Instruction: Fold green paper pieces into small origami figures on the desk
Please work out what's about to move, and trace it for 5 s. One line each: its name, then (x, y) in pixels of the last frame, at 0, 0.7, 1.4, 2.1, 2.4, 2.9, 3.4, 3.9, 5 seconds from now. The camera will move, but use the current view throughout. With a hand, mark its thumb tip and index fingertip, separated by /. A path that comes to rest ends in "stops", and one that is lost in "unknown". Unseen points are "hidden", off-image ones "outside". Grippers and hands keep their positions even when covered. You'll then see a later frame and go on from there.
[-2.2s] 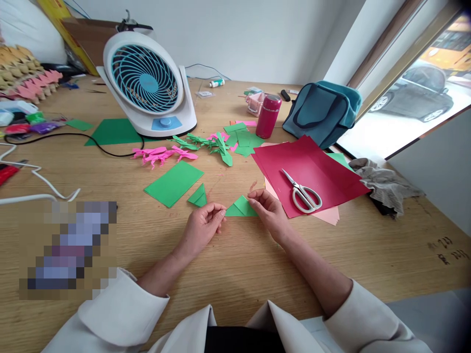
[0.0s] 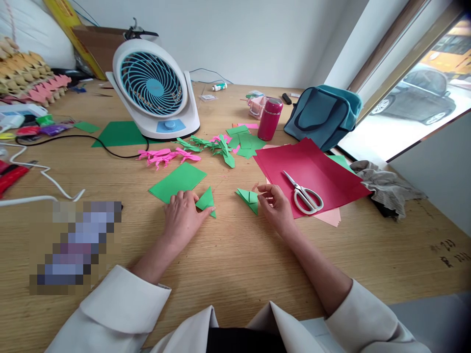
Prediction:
folded green paper triangle: (206, 201) (231, 219) (235, 229) (231, 242) (232, 243) (233, 249) (240, 247) stops
left hand: (209, 208)/(197, 203) (226, 211)/(228, 207) (223, 217)/(231, 211) (223, 223)/(231, 233) (222, 224)/(230, 236) (223, 227)/(230, 241) (224, 239)/(237, 244) (234, 250)/(237, 243) (238, 243)/(239, 240)
right hand: (259, 195)/(259, 191) (241, 216)/(240, 204) (237, 229)/(231, 219) (235, 239)/(235, 239) (235, 238)/(235, 239) (235, 249)/(231, 243) (240, 254)/(243, 243) (245, 254)/(243, 243) (244, 250)/(257, 245)

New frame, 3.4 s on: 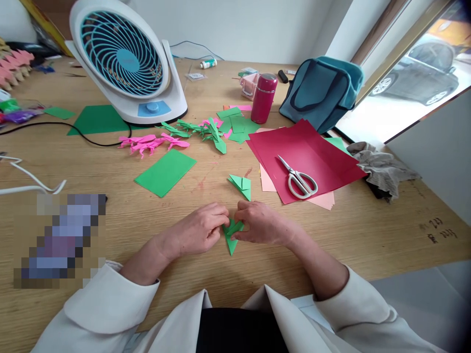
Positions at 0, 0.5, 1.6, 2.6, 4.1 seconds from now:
left hand: (215, 227)/(229, 232) (226, 237)/(229, 230) (230, 230)/(231, 227) (225, 225)/(222, 226) (219, 224)/(218, 229)
right hand: (233, 241)/(236, 229) (237, 241)/(235, 230) (237, 236)/(250, 231) (235, 232)/(249, 232) (237, 231)/(251, 233)

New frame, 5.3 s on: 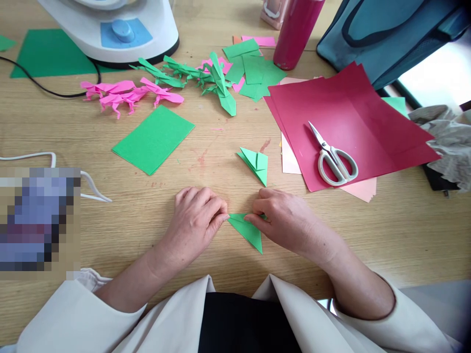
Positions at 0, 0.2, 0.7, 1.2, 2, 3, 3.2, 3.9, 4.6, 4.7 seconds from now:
left hand: (227, 211)/(223, 217) (219, 228)/(233, 223) (225, 241)/(237, 221) (216, 241)/(234, 222) (216, 243)/(236, 225) (215, 243)/(236, 221) (218, 242)/(242, 222) (246, 248)/(253, 227) (246, 250)/(257, 226) (247, 249)/(258, 226)
right hand: (250, 215)/(260, 222) (249, 214)/(260, 221) (249, 215)/(261, 221) (249, 215)/(261, 222) (253, 213)/(261, 221) (255, 212)/(261, 219) (257, 211)/(262, 217) (260, 211)/(261, 213) (270, 205)/(270, 210) (277, 211)/(277, 217)

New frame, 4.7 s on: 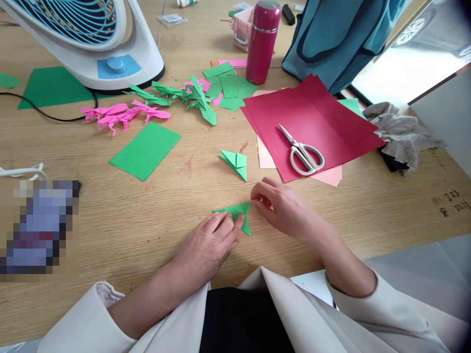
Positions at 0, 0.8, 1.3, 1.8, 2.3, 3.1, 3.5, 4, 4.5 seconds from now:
left hand: (234, 237)/(242, 217) (234, 235)/(244, 216) (234, 236)/(244, 217) (236, 240)/(245, 217) (242, 246)/(244, 215) (245, 244)/(247, 213) (248, 246)/(248, 213) (250, 252)/(240, 215) (244, 252)/(238, 220)
right hand: (256, 200)/(255, 205) (261, 214)/(259, 219) (260, 215)/(258, 221) (259, 216)/(258, 220) (260, 217)/(259, 223) (259, 220)/(257, 223) (259, 220)/(257, 222) (243, 241)/(240, 213) (234, 244)/(233, 206)

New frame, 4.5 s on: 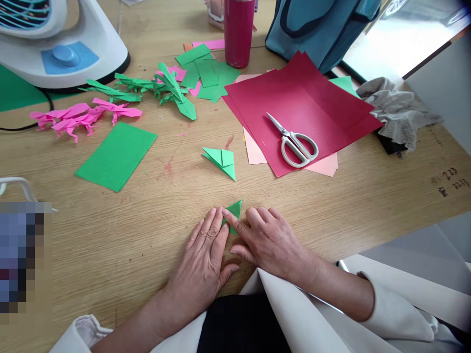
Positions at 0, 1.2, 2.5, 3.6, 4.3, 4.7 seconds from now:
folded green paper triangle: (222, 161) (222, 161) (222, 161) (222, 167) (230, 194) (231, 198)
folded green paper triangle: (231, 215) (233, 216) (200, 194) (173, 189) (165, 187) (165, 187)
left hand: (239, 260)/(230, 225) (234, 258)/(230, 226) (198, 232)/(199, 204) (189, 182)/(196, 168) (210, 186)/(209, 186) (211, 187)/(207, 192)
right hand: (227, 252)/(223, 211) (241, 231)/(250, 192) (249, 217)/(249, 196) (220, 174)/(212, 156) (225, 183)/(217, 184) (226, 186)/(223, 190)

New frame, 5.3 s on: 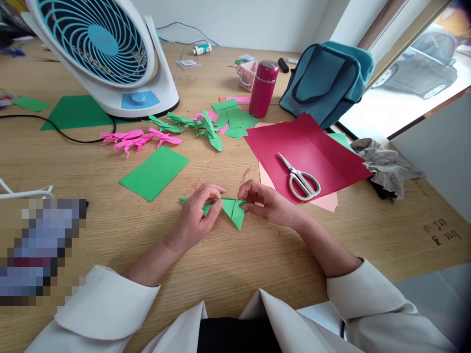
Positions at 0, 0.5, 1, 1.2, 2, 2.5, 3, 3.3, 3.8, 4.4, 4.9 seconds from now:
folded green paper triangle: (234, 211) (231, 208) (229, 219) (228, 220) (238, 227) (239, 242) (241, 243) (240, 245) stops
left hand: (221, 200)/(221, 203) (223, 203)/(222, 191) (223, 206)/(226, 202) (222, 205)/(225, 204) (237, 232)/(235, 225) (235, 248)/(235, 239) (238, 243)/(237, 239) (237, 239)/(238, 238) (240, 246)/(238, 243) (234, 239)/(234, 238) (223, 234)/(224, 235)
right hand: (243, 208)/(242, 200) (242, 207)/(236, 200) (237, 221)/(229, 211) (238, 223)/(238, 218) (241, 228)/(243, 226) (246, 240)/(245, 244) (253, 239)/(255, 237) (255, 236)/(259, 238) (247, 250)/(250, 245) (242, 251)/(258, 245) (238, 247)/(253, 242)

